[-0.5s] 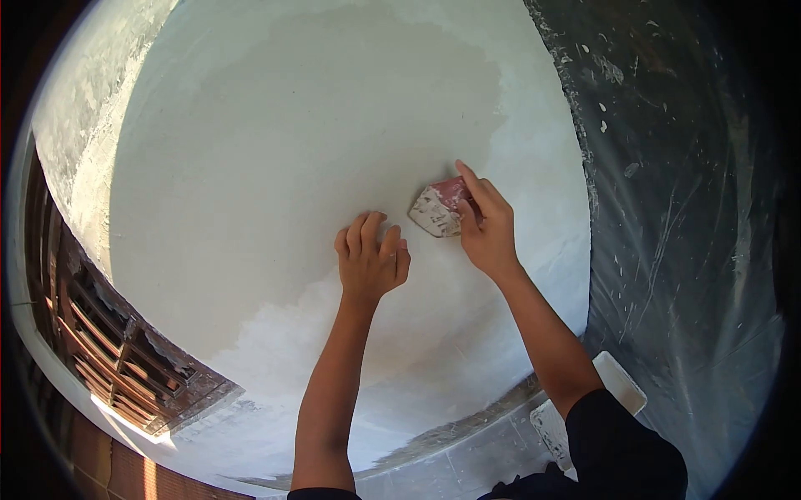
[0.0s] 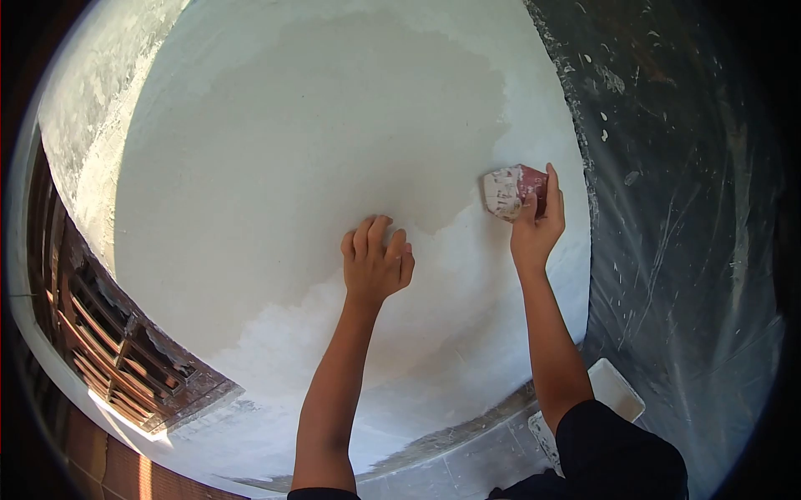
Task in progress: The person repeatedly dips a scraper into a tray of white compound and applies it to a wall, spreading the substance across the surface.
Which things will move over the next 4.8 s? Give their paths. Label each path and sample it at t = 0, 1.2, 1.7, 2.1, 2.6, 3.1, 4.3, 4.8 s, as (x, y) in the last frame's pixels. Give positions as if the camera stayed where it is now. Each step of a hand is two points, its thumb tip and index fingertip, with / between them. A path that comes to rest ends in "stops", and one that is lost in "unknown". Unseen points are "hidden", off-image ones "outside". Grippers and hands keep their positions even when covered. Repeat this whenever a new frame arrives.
red-handled scraper brush coated in white compound: (517, 192) (513, 187) (450, 219) (492, 209) (460, 230) (509, 181) (488, 188) (476, 194)
right hand: (523, 199)/(539, 165) (524, 194)/(543, 166) (472, 220)/(468, 183) (508, 209)/(522, 179) (480, 233)/(487, 201) (524, 190)/(541, 158) (508, 189)/(519, 156) (498, 198)/(508, 160)

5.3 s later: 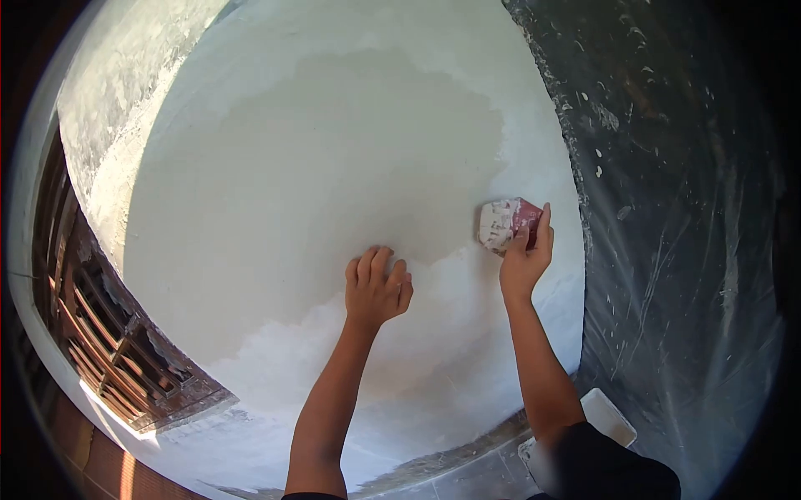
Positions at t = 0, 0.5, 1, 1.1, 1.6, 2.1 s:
red-handled scraper brush coated in white compound: (511, 225) (455, 236) (515, 233) (515, 250) (530, 345) (580, 403)
left hand: (402, 272)/(399, 258) (404, 275)/(401, 262) (401, 273)/(402, 261) (412, 284)/(412, 272) (501, 384)/(505, 372) (535, 435)/(542, 421)
right hand: (522, 230)/(542, 203) (481, 236)/(490, 199) (531, 237)/(543, 206) (531, 253)/(541, 224) (544, 344)/(549, 328) (589, 401)/(592, 393)

